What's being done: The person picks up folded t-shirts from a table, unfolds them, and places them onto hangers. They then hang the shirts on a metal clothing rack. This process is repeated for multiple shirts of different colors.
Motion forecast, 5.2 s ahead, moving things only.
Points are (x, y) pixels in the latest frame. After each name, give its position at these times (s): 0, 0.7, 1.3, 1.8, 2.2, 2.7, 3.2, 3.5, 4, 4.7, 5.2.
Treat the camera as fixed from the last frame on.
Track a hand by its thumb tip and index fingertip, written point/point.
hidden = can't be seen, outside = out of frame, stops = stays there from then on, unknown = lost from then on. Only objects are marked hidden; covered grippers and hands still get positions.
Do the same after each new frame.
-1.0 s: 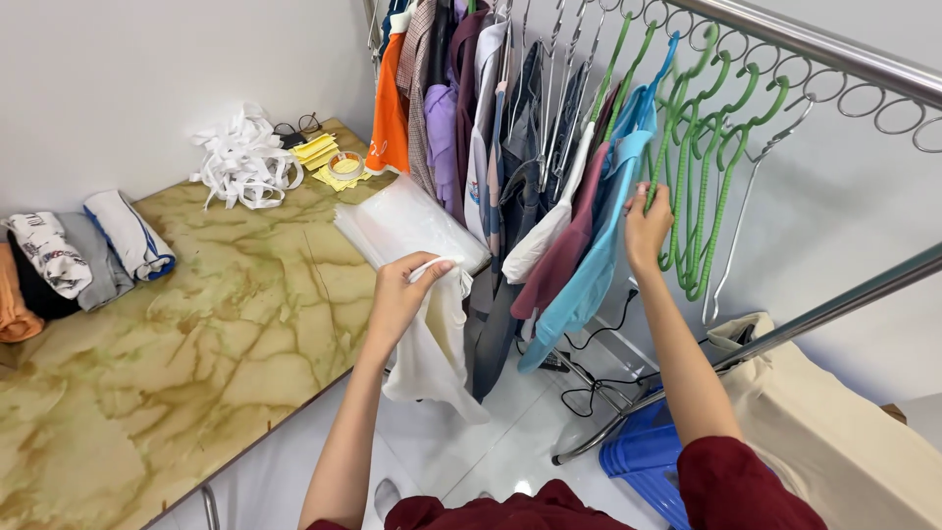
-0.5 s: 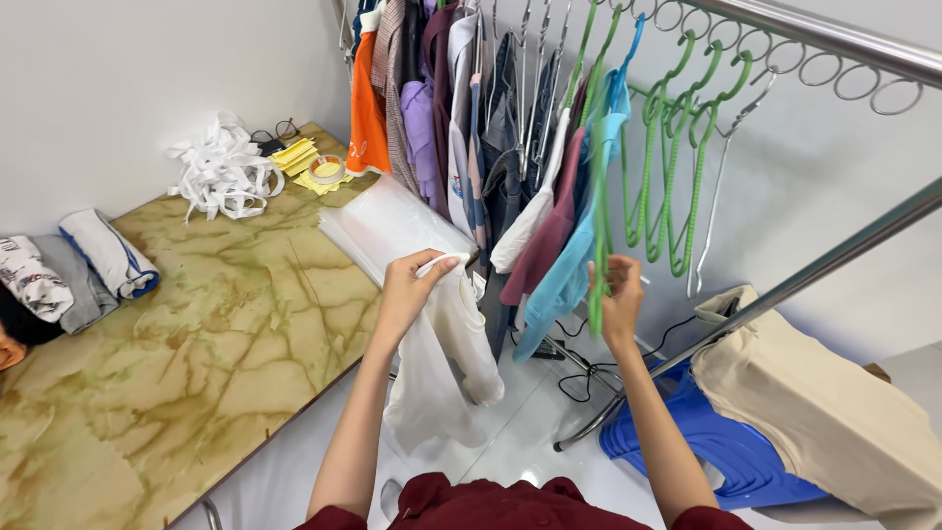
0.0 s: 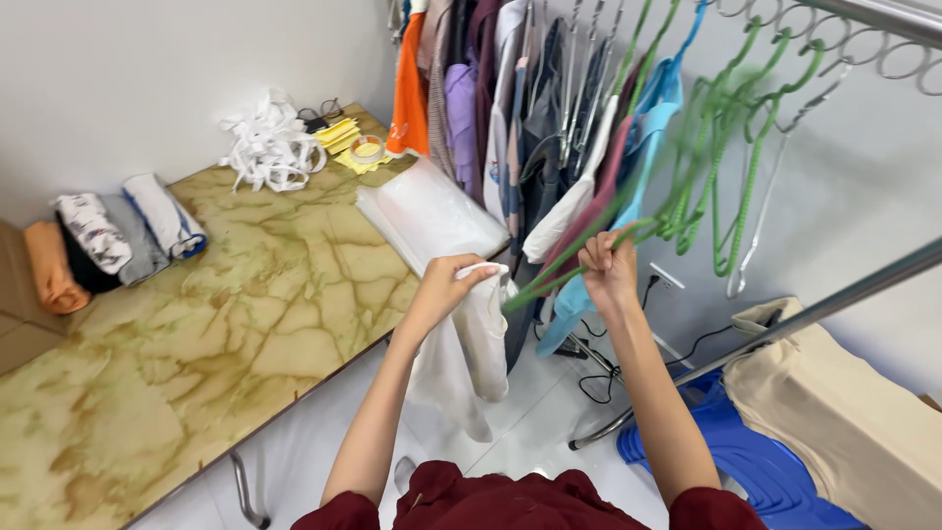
white t-shirt: (464, 350) (463, 337) (492, 340) (467, 325) (448, 327) (445, 325) (447, 318) (437, 317) (455, 276) (469, 300) (444, 286)
green plastic hanger: (618, 221) (495, 249) (498, 258) (484, 233) (473, 262) (479, 238) (497, 214) (514, 199) (502, 202) (494, 205) (480, 224)
left hand: (497, 270)/(496, 270) (405, 256)/(415, 259) (461, 295)/(477, 287) (462, 268)/(452, 274) (440, 296)/(440, 292) (419, 278)/(425, 276) (418, 282)/(423, 274) (437, 249)/(437, 245) (380, 193)/(374, 202) (368, 181)/(368, 206) (378, 221)/(370, 227)
right hand: (626, 218)/(609, 247) (535, 245)/(538, 273) (535, 267)/(536, 262) (511, 226)/(507, 243) (499, 263)/(501, 269) (508, 241)/(506, 246) (521, 222)/(517, 228) (544, 205)/(520, 224) (517, 217)/(519, 229) (514, 222)/(522, 239) (506, 188)/(502, 211)

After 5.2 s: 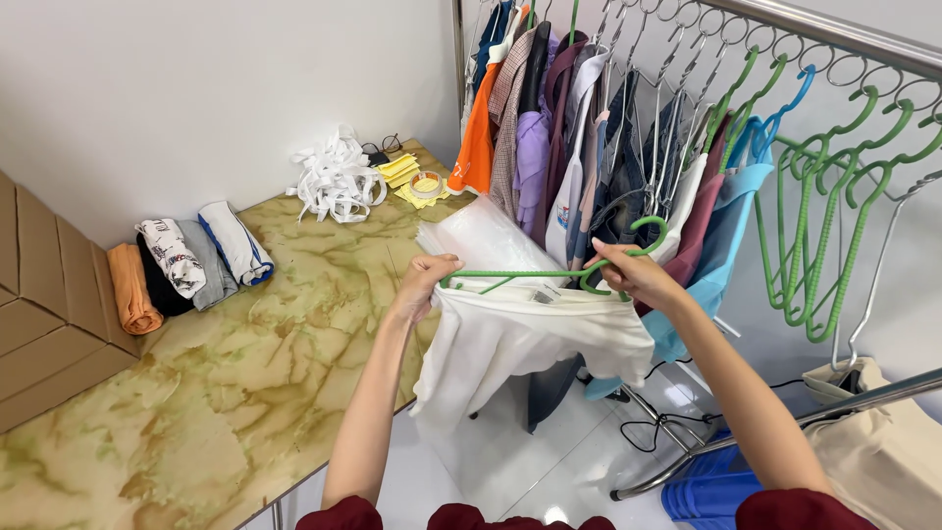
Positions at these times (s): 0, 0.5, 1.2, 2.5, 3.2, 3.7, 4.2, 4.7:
white t-shirt: (527, 336) (552, 356) (547, 354) (518, 353) (597, 375) (776, 490) (812, 495) (704, 373)
green plastic hanger: (567, 275) (571, 270) (567, 267) (556, 294) (616, 309) (693, 369) (742, 359) (783, 210)
light blue shirt on hanger: (721, 243) (721, 243) (721, 243) (721, 243) (721, 243) (721, 243) (681, 269) (692, 246)
left hand: (461, 266)/(454, 272) (468, 288)/(429, 297) (470, 289)/(427, 294) (487, 304)/(479, 296) (546, 312)/(536, 309) (668, 326)/(688, 318) (637, 295)/(629, 280) (682, 274)/(680, 256)
right hand: (595, 240)/(588, 263) (600, 221)/(579, 255) (583, 229)/(582, 258) (555, 267)/(555, 277) (683, 367)/(679, 336) (822, 429)/(800, 429) (803, 398)/(768, 368) (758, 280)/(761, 237)

